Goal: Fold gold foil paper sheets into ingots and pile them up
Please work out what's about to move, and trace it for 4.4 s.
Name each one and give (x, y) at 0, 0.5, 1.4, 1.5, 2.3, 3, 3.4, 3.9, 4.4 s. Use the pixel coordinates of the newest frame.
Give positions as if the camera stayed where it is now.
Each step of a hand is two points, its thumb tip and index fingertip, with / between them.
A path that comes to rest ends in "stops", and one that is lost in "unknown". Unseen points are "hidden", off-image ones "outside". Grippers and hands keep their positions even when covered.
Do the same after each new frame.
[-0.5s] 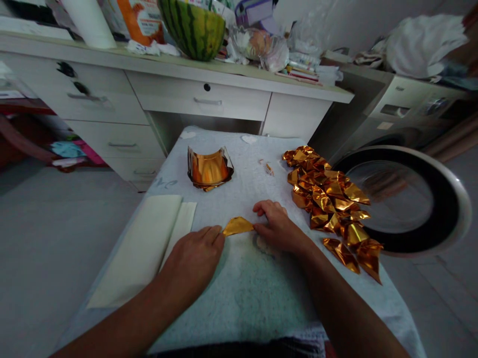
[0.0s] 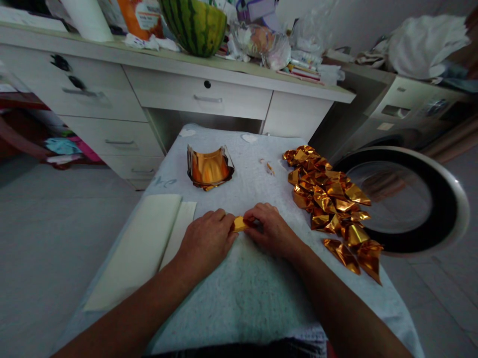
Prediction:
left hand: (233, 232)/(231, 230) (236, 225)/(238, 225) (231, 221)/(236, 219) (230, 220)/(236, 217) (226, 220)/(230, 221) (226, 219)/(229, 221) (230, 221)/(233, 223) (230, 221)/(233, 223) (230, 218)/(234, 218)
right hand: (248, 229)/(246, 225) (247, 219)/(248, 222) (250, 218)/(248, 221) (251, 218)/(247, 221) (248, 219)/(246, 222) (246, 221)/(243, 222) (250, 218)/(245, 217) stops

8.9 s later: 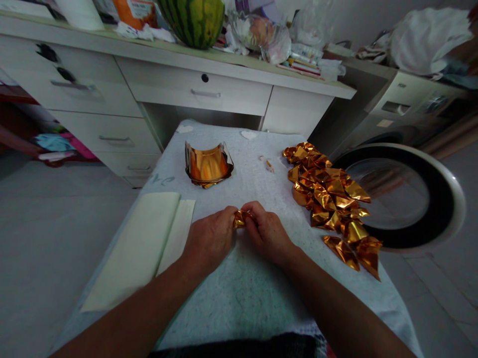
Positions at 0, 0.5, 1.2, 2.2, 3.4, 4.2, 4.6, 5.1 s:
folded gold foil ingot: (240, 218) (243, 219) (241, 218) (242, 216) (355, 159) hidden hidden hidden
left hand: (231, 219)/(236, 220) (235, 222)/(239, 222) (235, 222)/(239, 223) (234, 214)/(237, 219) (234, 211)/(236, 211) (235, 212)/(234, 209) (227, 211)/(230, 206) (203, 199)/(201, 190)
right hand: (248, 219)/(241, 215) (250, 216)/(244, 211) (248, 219)/(243, 217) (255, 216)/(255, 217) (331, 183)/(342, 173) (283, 194)/(280, 191) (259, 206)/(254, 206) (228, 188)/(218, 183)

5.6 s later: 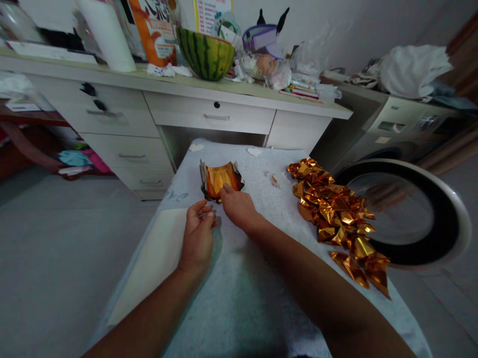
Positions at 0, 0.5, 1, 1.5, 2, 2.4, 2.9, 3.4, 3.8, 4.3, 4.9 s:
gold foil sheet with pale backing: (221, 179) (222, 182) (230, 194) (244, 209) (243, 224) (247, 227) (252, 231) (257, 243) (255, 233) (251, 229) (251, 233)
left hand: (212, 213)/(207, 202) (213, 213)/(208, 202) (222, 219)/(213, 202) (234, 217)/(235, 212) (232, 215)/(227, 204) (231, 217)/(225, 204) (235, 220)/(223, 204) unknown
right hand: (224, 197)/(223, 196) (226, 203)/(223, 204) (253, 206)/(245, 203) (266, 219)/(262, 216) (262, 233)/(260, 211) (271, 228)/(263, 225) (273, 245)/(262, 233) (274, 252)/(261, 248) (269, 239)/(263, 245) (261, 226)/(265, 225) (262, 229)/(260, 216)

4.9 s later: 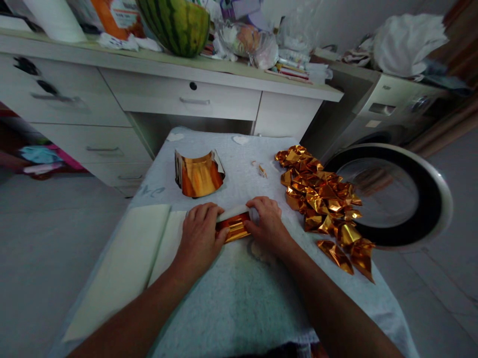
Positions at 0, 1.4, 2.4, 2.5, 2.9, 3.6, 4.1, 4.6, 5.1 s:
left hand: (224, 227)/(224, 215) (225, 221)/(223, 227) (225, 222)/(224, 229) (225, 223)/(224, 229) (223, 224)/(224, 229) (222, 223)/(221, 217) (229, 233)/(232, 231) (239, 253)/(238, 235) (241, 268)/(239, 237)
right hand: (247, 222)/(246, 208) (250, 212)/(251, 217) (250, 212)/(250, 218) (250, 213)/(250, 219) (250, 214)/(250, 219) (248, 216)/(249, 219) (250, 214)/(251, 212) (247, 219)/(243, 224) (242, 232)/(241, 222)

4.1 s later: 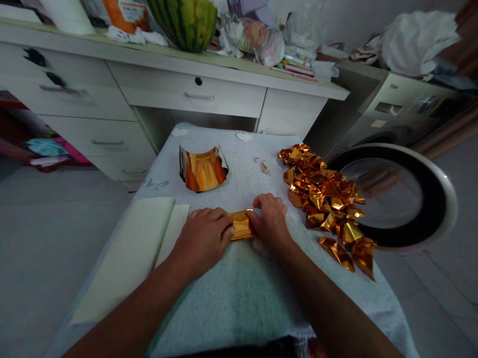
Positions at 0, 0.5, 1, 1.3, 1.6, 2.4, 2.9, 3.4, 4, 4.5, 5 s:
left hand: (232, 227)/(234, 226) (241, 248)/(240, 230) (243, 262)/(241, 232) (234, 270)/(236, 243) (226, 276)/(228, 251) (226, 274)/(225, 258) (223, 271)/(224, 260) (236, 248)/(236, 244) (232, 246)/(232, 245) (231, 236)/(231, 241) (227, 231)/(225, 238)
right hand: (252, 210)/(253, 208) (249, 215)/(245, 219) (244, 227)/(243, 217) (244, 227)/(242, 216) (238, 231)/(243, 219) (251, 237)/(243, 217) (261, 234)/(244, 215) (258, 238)/(248, 216) (251, 237)/(248, 239) (253, 237)/(251, 235) (251, 227)/(250, 232)

